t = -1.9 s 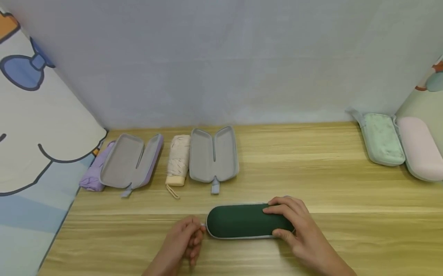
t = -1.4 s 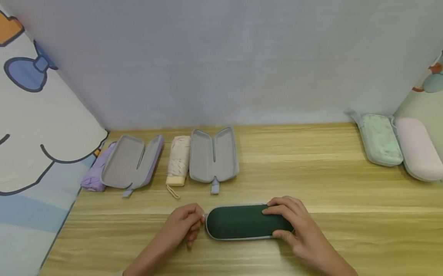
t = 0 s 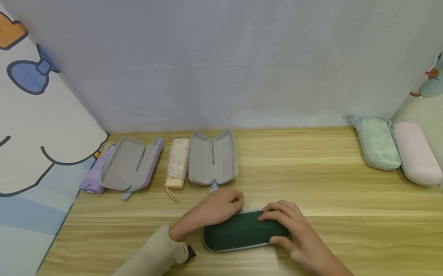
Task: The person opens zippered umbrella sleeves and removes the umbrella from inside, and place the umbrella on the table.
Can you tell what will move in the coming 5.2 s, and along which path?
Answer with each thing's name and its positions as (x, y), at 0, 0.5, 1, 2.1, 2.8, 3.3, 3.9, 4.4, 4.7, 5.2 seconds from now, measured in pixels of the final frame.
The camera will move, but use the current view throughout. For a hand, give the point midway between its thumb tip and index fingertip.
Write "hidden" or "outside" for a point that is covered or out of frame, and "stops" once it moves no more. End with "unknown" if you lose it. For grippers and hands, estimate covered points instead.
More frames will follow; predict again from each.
dark green zippered case: (246, 231) (245, 232) (246, 228) (243, 224) (242, 225) (241, 225) (242, 226) (246, 226) (255, 232) (262, 240)
teal folded umbrella: hidden hidden hidden (245, 235) (245, 237) (246, 237) (249, 236) (250, 241) (254, 233) (251, 189)
left hand: (237, 202) (243, 203) (233, 225) (217, 198) (234, 223) (243, 233) (241, 234) (244, 240) (241, 231) (242, 189)
right hand: (258, 223) (256, 222) (256, 222) (268, 211) (261, 215) (261, 218) (262, 221) (268, 221) (275, 222) (285, 223)

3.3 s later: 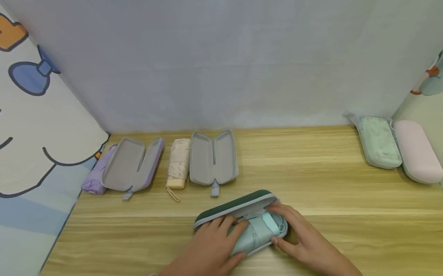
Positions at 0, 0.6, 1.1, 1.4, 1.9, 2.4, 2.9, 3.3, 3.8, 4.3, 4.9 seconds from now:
dark green zippered case: (242, 225) (244, 225) (247, 225) (256, 231) (263, 239) (269, 247) (271, 249) (271, 249) (270, 247) (281, 247) (289, 249)
teal folded umbrella: (248, 236) (250, 236) (251, 240) (256, 232) (252, 188) (279, 163) (267, 157) (260, 157) stops
left hand: (245, 233) (243, 233) (245, 239) (242, 231) (243, 188) (277, 164) (273, 153) (264, 153) (285, 180) (275, 243) (269, 241)
right hand: (262, 217) (263, 220) (269, 220) (276, 221) (286, 222) (289, 223) (289, 223) (289, 223) (289, 221) (288, 220) (307, 196)

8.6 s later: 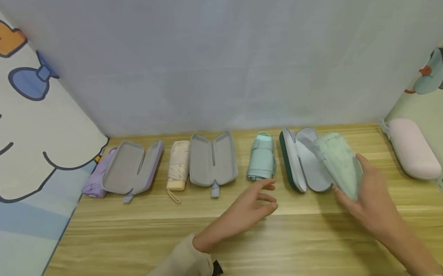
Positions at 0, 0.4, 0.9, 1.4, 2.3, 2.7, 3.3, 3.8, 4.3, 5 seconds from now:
mint green zippered case: (343, 166) (298, 201) (271, 227) (259, 235) (257, 234) (258, 233) (257, 229) (257, 228) (258, 230) (257, 246)
left hand: (270, 187) (253, 185) (240, 202) (233, 225) (226, 240) (227, 250) (227, 240) (227, 239) (222, 238) (217, 228)
right hand: (337, 167) (302, 201) (275, 224) (262, 229) (260, 226) (261, 226) (261, 223) (260, 224) (261, 225) (260, 237)

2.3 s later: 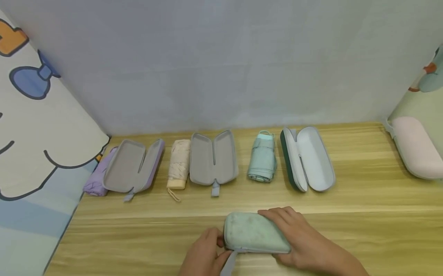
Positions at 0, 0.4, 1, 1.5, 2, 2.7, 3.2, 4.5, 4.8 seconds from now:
mint green zippered case: (258, 233) (258, 233) (257, 228) (258, 228) (258, 230) (257, 246) (256, 252) stops
left hand: (227, 239) (227, 249) (227, 240) (227, 238) (222, 238) (217, 227) (227, 224) (245, 215) (251, 239)
right hand: (261, 226) (261, 225) (261, 223) (261, 224) (261, 224) (261, 236) (258, 241) (256, 216) (257, 219)

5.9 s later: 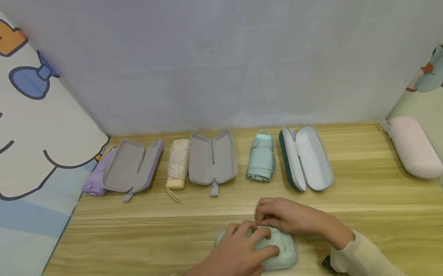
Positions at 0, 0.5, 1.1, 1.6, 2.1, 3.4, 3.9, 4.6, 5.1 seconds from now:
mint green zippered case: (256, 248) (256, 243) (254, 235) (252, 229) (252, 228) (250, 230) (250, 230) (246, 224) (248, 233)
teal folded umbrella: hidden hidden hidden hidden hidden hidden hidden (246, 208) (247, 220)
left hand: (267, 251) (264, 242) (260, 234) (256, 226) (257, 225) (249, 220) (227, 224) (226, 217) (235, 216)
right hand: (255, 221) (265, 216) (276, 212) (283, 220) (285, 237) (243, 247) (269, 210) (263, 214) (271, 240)

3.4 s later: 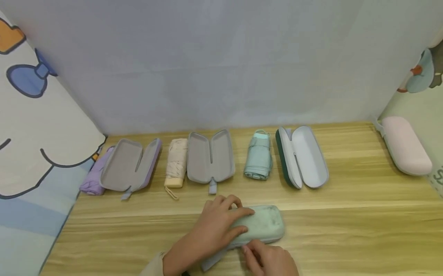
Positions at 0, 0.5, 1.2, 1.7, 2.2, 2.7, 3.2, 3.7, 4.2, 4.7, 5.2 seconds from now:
mint green zippered case: (248, 227) (248, 227) (244, 221) (246, 229) (248, 235) (250, 239) (253, 240) (249, 237) (245, 238) (226, 241) (192, 241)
teal folded umbrella: hidden hidden (245, 206) (245, 217) (245, 218) (245, 219) (243, 220) (209, 211) (167, 215) (143, 217) (115, 220)
left hand: (247, 217) (226, 221) (225, 214) (233, 213) (238, 217) (238, 216) (237, 217) (204, 211) (167, 212) (146, 212) (123, 213)
right hand: (241, 244) (267, 207) (261, 212) (269, 237) (277, 243) (279, 241) (281, 240) (279, 239) (276, 229) (256, 219) (225, 213)

